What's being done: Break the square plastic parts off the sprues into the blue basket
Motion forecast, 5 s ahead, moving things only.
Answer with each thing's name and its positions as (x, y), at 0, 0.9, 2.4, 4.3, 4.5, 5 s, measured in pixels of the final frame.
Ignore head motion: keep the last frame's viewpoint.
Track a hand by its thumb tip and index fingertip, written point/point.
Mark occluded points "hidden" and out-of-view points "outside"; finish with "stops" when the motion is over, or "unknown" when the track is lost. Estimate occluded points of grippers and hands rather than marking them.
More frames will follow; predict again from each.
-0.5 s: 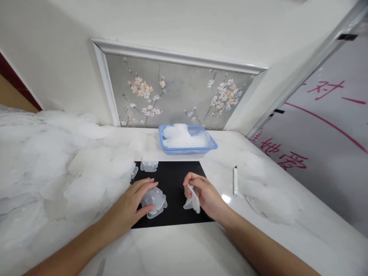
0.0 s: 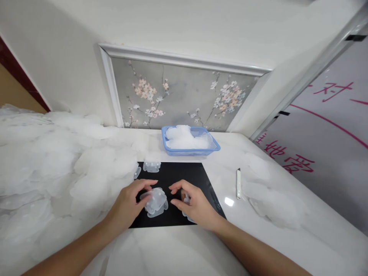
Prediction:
bunch of translucent plastic parts: (187, 205) (193, 218) (191, 218) (204, 223) (207, 223) (203, 215)
square translucent plastic part: (154, 199) (164, 210) (164, 201) (170, 199) (170, 204) (166, 201)
left hand: (150, 195)/(157, 182) (164, 210)/(163, 194) (153, 189)/(163, 191) (174, 248)/(152, 275) (167, 209)/(163, 218) (161, 207)/(168, 197)
right hand: (174, 201)/(170, 191) (170, 203)/(173, 190) (173, 202)/(175, 208) (180, 196)/(183, 199) (179, 198)/(181, 201) (182, 181)/(173, 192)

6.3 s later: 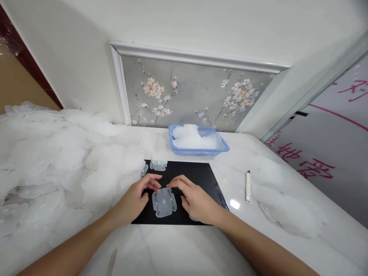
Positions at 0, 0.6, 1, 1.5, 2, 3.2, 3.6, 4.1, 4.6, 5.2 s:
bunch of translucent plastic parts: (194, 216) (187, 212) (209, 180) (212, 206) (205, 201) (205, 204) (208, 204) (208, 201) (208, 201) (197, 208)
square translucent plastic part: (164, 202) (166, 203) (193, 187) (195, 185) hidden hidden hidden hidden hidden hidden
square translucent plastic part: hidden hidden hidden hidden (164, 185) (176, 189) (180, 196) (180, 196) (181, 197) hidden
square translucent plastic part: (159, 164) (159, 164) (159, 164) (159, 164) (159, 164) (160, 164) (166, 180) (163, 182) stops
left hand: (147, 197)/(161, 179) (164, 188)/(162, 173) (174, 171)/(176, 165) (159, 168)/(161, 171) (164, 198)/(166, 176) (157, 169)/(160, 166) (163, 192)/(165, 193) (157, 243)/(164, 197) (157, 216)/(169, 221) (161, 180)/(163, 174)
right hand: (187, 199)/(168, 190) (171, 216)/(160, 200) (185, 187)/(175, 183) (186, 171)/(187, 182) (184, 179)/(192, 186) (183, 184)/(180, 176) (185, 187)/(180, 178) (190, 187)/(182, 178) (189, 186)/(182, 178) (180, 190)/(181, 184)

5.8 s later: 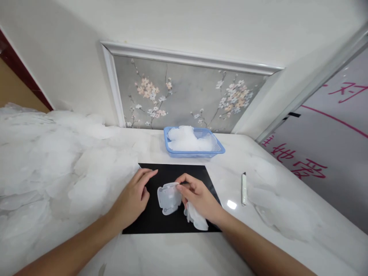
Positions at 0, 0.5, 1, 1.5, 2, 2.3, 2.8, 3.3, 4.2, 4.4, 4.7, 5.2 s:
bunch of translucent plastic parts: (196, 216) (203, 215) (206, 214) (201, 212) (195, 225) (194, 226) (198, 223) (203, 217) hidden hidden hidden hidden
square translucent plastic part: (138, 172) (139, 172) (153, 197) (156, 204) (158, 206) (160, 206) (167, 204) (172, 201) hidden hidden hidden hidden
square translucent plastic part: hidden hidden hidden hidden hidden hidden hidden hidden (145, 197) (146, 198) (151, 204) (166, 189)
left hand: (146, 188)/(157, 171) (135, 177)/(137, 181) (152, 190)/(157, 193) (153, 190)/(159, 181) (155, 192)/(162, 180) (156, 191)/(163, 180) (137, 184)/(145, 175) (127, 195)/(134, 185) (147, 178)/(152, 179) (148, 181)/(152, 178) (153, 193)/(157, 177) (154, 188)/(155, 173)
right hand: (176, 186)/(174, 188) (178, 190)/(174, 186) (181, 192)/(177, 186) (182, 188)/(185, 191) (176, 201)/(161, 192) (174, 204)/(162, 191) (174, 197)/(171, 195) (180, 195)/(172, 189) (182, 129)/(187, 133) (179, 146)/(179, 145) (160, 202)/(162, 188) (175, 183)/(177, 181)

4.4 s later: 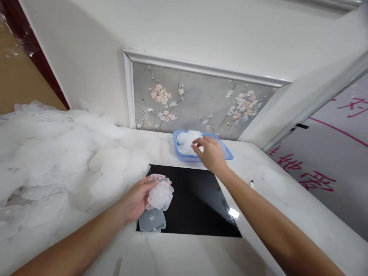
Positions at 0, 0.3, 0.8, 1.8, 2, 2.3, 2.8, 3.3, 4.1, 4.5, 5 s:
square translucent plastic part: (160, 196) (166, 203) (179, 189) (187, 189) (184, 192) (183, 194) (202, 216) (200, 215) (206, 214) hidden hidden
square translucent plastic part: hidden hidden (173, 197) (162, 184) (163, 184) (162, 184) (173, 193) (174, 193) (191, 203) hidden hidden
square translucent plastic part: (158, 182) (164, 185) (161, 184) (151, 175) (152, 175) (151, 175) (159, 181) (161, 183) (161, 184) (169, 193) (179, 193)
bunch of translucent plastic parts: hidden hidden hidden hidden hidden hidden hidden hidden hidden (193, 214) (203, 216)
left hand: (162, 180)/(165, 178) (169, 191)/(170, 177) (169, 187)/(168, 173) (160, 178)/(158, 169) (161, 177)/(159, 169) (160, 178)/(159, 169) (166, 186)/(166, 173) (159, 173)/(167, 170) (154, 166)/(166, 170) (156, 168)/(176, 176) (163, 187)/(165, 184)
right hand: (191, 149)/(191, 148) (173, 201)/(175, 188) (188, 184)/(189, 182) (190, 184)/(195, 188) (194, 180)/(190, 181) (195, 175)/(186, 181) (186, 199)/(182, 179) (184, 198)/(178, 192) (188, 183)/(188, 193) (178, 208)/(179, 194) (186, 188)/(184, 187)

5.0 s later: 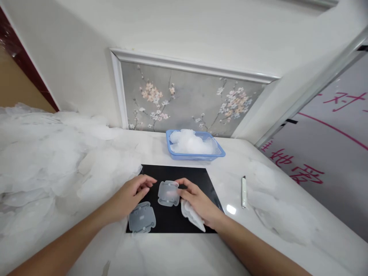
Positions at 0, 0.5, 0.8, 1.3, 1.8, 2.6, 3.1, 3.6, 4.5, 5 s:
square translucent plastic part: (142, 219) (148, 210) (148, 189) (155, 196) (168, 197) (172, 198) hidden hidden hidden hidden
bunch of translucent plastic parts: (193, 215) (195, 212) (193, 209) (183, 210) (192, 218) (196, 214) (193, 216) (186, 217) (200, 221) (201, 218)
square translucent plastic part: hidden hidden hidden hidden hidden (152, 204) (151, 211) (158, 206) (169, 201) (169, 201)
left hand: (152, 188)/(156, 185) (146, 209)/(145, 205) (153, 184)/(151, 177) (144, 170)/(160, 180) (136, 178)/(142, 169) (156, 205)/(155, 206) (150, 200)/(149, 201) (149, 174)/(159, 183) (126, 176)/(131, 175) (140, 181)/(140, 188)
right hand: (176, 188)/(175, 186) (176, 190)/(175, 188) (179, 183)/(179, 187) (173, 201)/(170, 192) (174, 190)/(175, 195) (175, 190)/(172, 187) (178, 196)/(191, 196) (173, 209)/(165, 191) (174, 195)/(170, 191) (177, 193)/(171, 187)

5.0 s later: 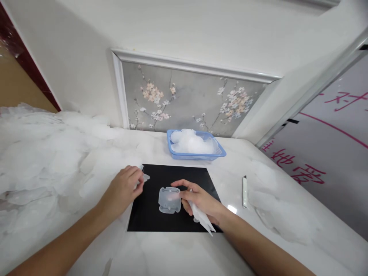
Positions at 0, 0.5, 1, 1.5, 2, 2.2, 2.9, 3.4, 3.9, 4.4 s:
bunch of translucent plastic parts: (202, 218) (199, 215) (189, 220) (187, 221) (187, 222) (186, 221) (197, 217) (193, 206) (193, 215) (188, 214)
square translucent plastic part: (170, 200) (178, 200) hidden hidden hidden hidden hidden hidden hidden hidden
square translucent plastic part: (141, 179) (151, 197) (151, 200) (160, 205) (160, 205) (160, 205) (170, 197) (181, 195) hidden hidden
left hand: (141, 181)/(141, 187) (149, 194)/(151, 189) (151, 195)/(155, 182) (158, 197)/(164, 176) (158, 200)/(163, 177) (157, 199)/(163, 177) (127, 175)/(135, 173) (162, 221)/(170, 204) (151, 192)/(160, 183) (154, 193)/(159, 174)
right hand: (178, 193)/(171, 187) (179, 185)/(177, 186) (179, 204)/(169, 191) (178, 207)/(164, 192) (177, 205)/(163, 195) (178, 205)/(163, 196) (174, 193)/(170, 191) (179, 182)/(183, 190) (181, 199)/(173, 187) (178, 203)/(168, 187)

